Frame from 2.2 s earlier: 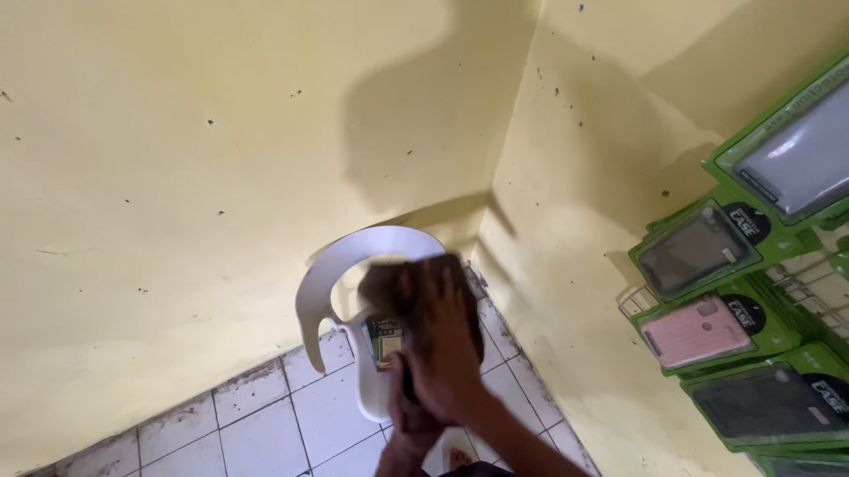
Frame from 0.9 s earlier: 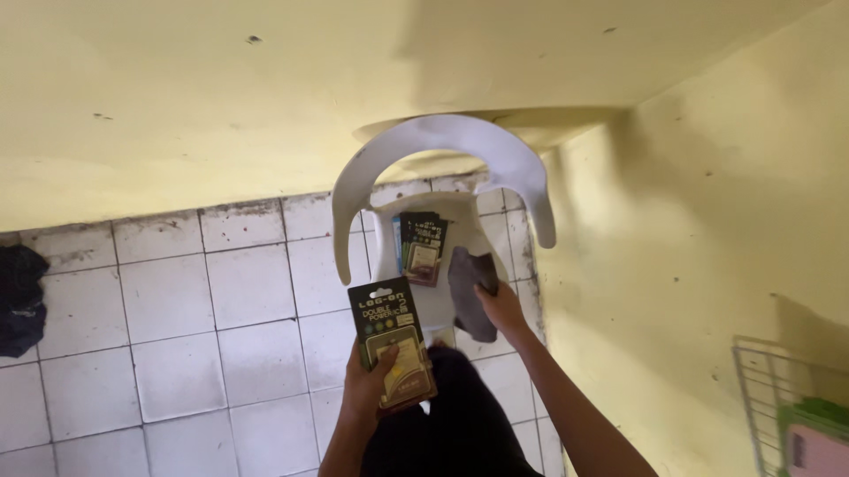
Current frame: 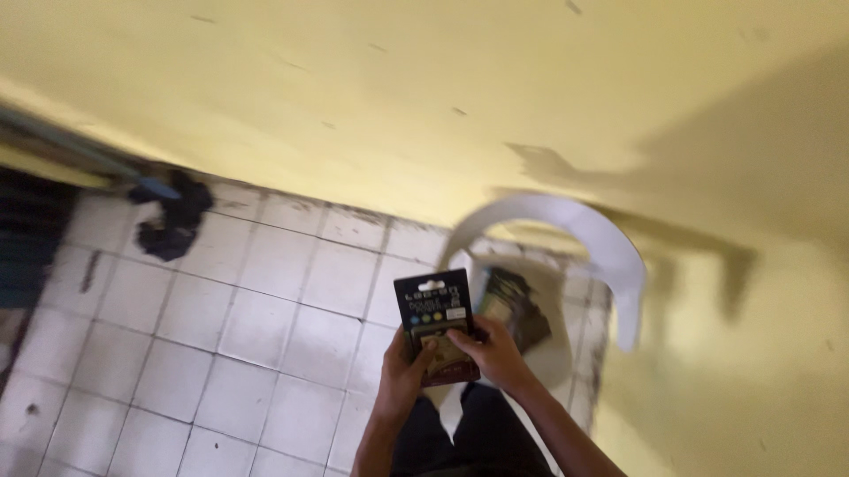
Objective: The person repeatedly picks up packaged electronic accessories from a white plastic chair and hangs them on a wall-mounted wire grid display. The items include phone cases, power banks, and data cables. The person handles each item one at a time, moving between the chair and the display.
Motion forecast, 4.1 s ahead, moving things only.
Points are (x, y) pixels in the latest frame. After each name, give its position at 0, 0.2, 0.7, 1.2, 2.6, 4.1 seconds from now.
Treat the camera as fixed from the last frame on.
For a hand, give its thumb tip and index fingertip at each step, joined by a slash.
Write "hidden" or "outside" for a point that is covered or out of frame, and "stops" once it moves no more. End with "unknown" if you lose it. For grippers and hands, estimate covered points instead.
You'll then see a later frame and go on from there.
black Log-On battery pack: (438, 327) (418, 357) (389, 409) (373, 377) hidden hidden
left hand: (432, 342)/(429, 324) (413, 379)/(409, 353) (379, 430)/(373, 401) (366, 400)/(348, 366) unknown
right hand: (452, 334)/(450, 327) (435, 364)/(431, 352) (399, 419)/(396, 407) (395, 392)/(388, 364) unknown

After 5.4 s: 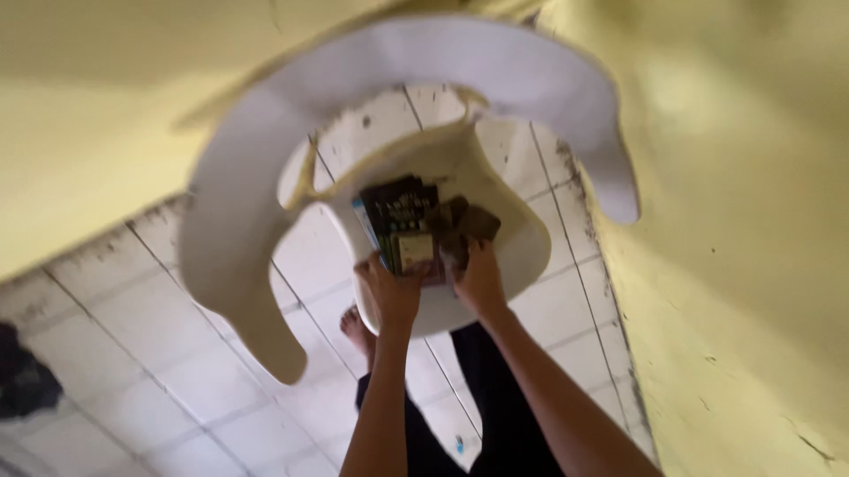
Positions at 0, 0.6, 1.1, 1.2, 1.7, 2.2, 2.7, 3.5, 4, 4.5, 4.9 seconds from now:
dark brown wiping cloth: (463, 228) (437, 320) (541, 375) (534, 474) hidden hidden outside (455, 350) outside stops
black Log-On battery pack: (410, 236) (415, 324) outside outside outside outside outside outside outside outside outside
left hand: (413, 274)/(378, 255) (435, 364)/(411, 311) outside outside outside outside outside outside outside outside outside
right hand: (450, 268)/(472, 238) (444, 367)/(460, 316) (567, 388)/(518, 347) outside/(473, 436) outside unknown

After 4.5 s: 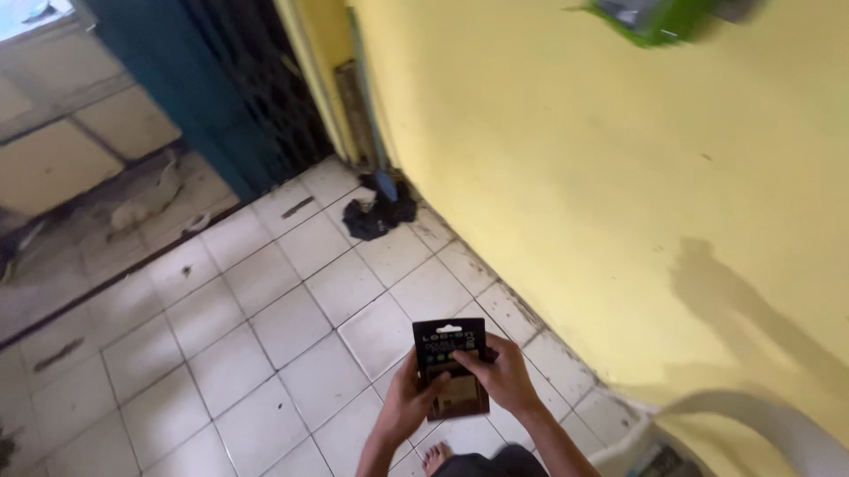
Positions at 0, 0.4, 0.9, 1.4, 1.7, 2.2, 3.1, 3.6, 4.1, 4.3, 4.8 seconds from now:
black Log-On battery pack: (451, 368) (443, 353) (436, 323) (475, 257) (731, 178) outside outside hidden hidden hidden hidden
left hand: (445, 377)/(435, 344) (409, 360)/(400, 359) (385, 314)/(382, 304) (411, 212)/(416, 200) outside unknown
right hand: (458, 356)/(455, 346) (438, 358)/(432, 347) (408, 312)/(406, 307) (439, 234)/(443, 231) unknown

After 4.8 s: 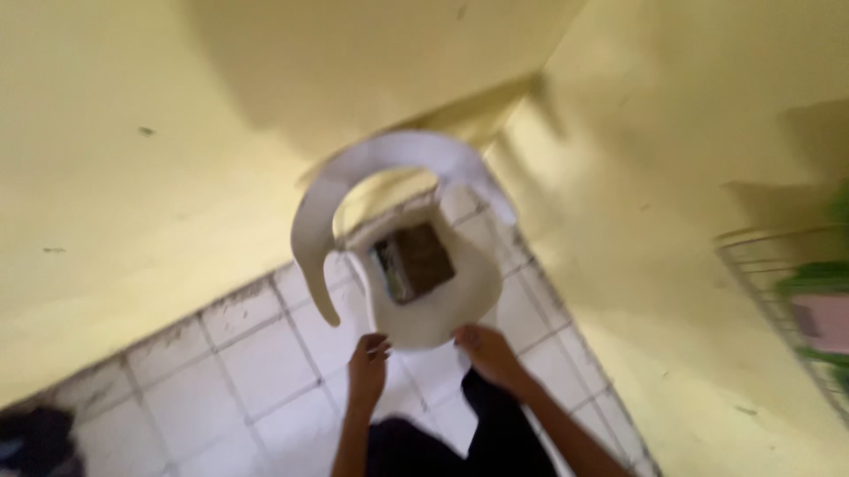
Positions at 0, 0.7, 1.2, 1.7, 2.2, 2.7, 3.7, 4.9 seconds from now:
dark brown wiping cloth: (422, 258) (340, 187) (396, 225) (455, 320) (500, 316) (484, 403) outside (389, 388)
black Log-On battery pack: (393, 268) (315, 210) (331, 239) (439, 380) (497, 431) (499, 398) (427, 442) outside
left hand: (383, 342)/(384, 335) (336, 239)/(316, 238) (347, 267)/(332, 251) (468, 393)/(442, 338) (474, 436)/(439, 357) (457, 390)/(493, 354) (400, 443)/(444, 393) outside
right hand: (456, 335)/(452, 337) (349, 217)/(354, 204) (411, 239)/(412, 239) (435, 356)/(450, 301) (533, 309)/(505, 301) (504, 433)/(502, 387) outside/(431, 461) (417, 376)/(408, 383)

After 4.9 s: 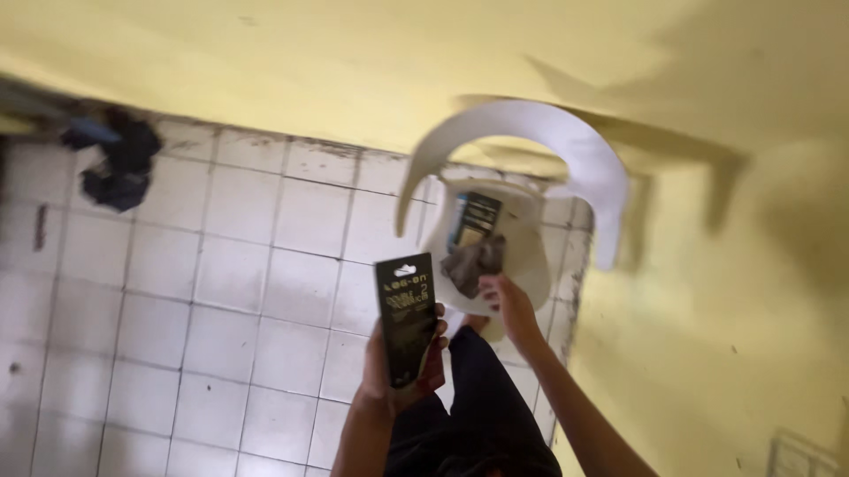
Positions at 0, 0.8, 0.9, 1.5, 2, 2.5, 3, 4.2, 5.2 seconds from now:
dark brown wiping cloth: (474, 264) outside stops
black Log-On battery pack: (410, 329) outside outside (215, 460) (100, 392) (244, 345) outside hidden hidden
left hand: (393, 299)/(429, 287) outside outside outside outside outside unknown
right hand: (501, 274)/(482, 278) outside outside outside (2, 443)/outside outside unknown

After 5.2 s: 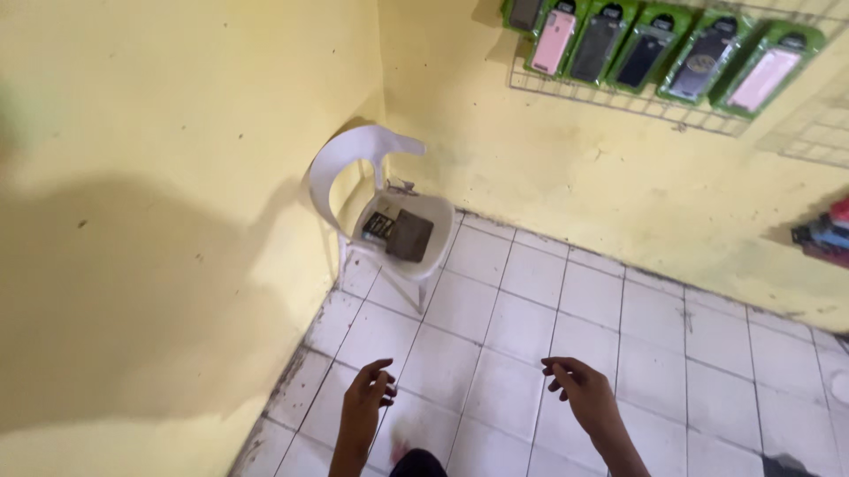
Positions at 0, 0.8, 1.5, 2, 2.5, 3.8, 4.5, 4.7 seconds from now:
dark brown wiping cloth: (410, 236) (410, 236) (406, 254) (425, 218) (420, 231) (456, 135) (442, 141) (435, 191)
black Log-On battery pack: (381, 223) (381, 223) (368, 240) (380, 240) (396, 208) (462, 153) (446, 166) (416, 179)
left hand: (384, 376)/(392, 364) (412, 276)/(408, 275) (391, 262)/(364, 276) (392, 270)/(378, 275) (428, 259)/(420, 252) (461, 202)/(432, 193) (457, 219)/(425, 212) (410, 246)/(410, 223)
right hand: (557, 368)/(544, 365) (458, 249)/(454, 251) (428, 266)/(421, 259) (439, 235)/(435, 234) (443, 272)/(425, 261) (457, 148)/(449, 160) (447, 160)/(446, 178) (459, 239)/(432, 224)

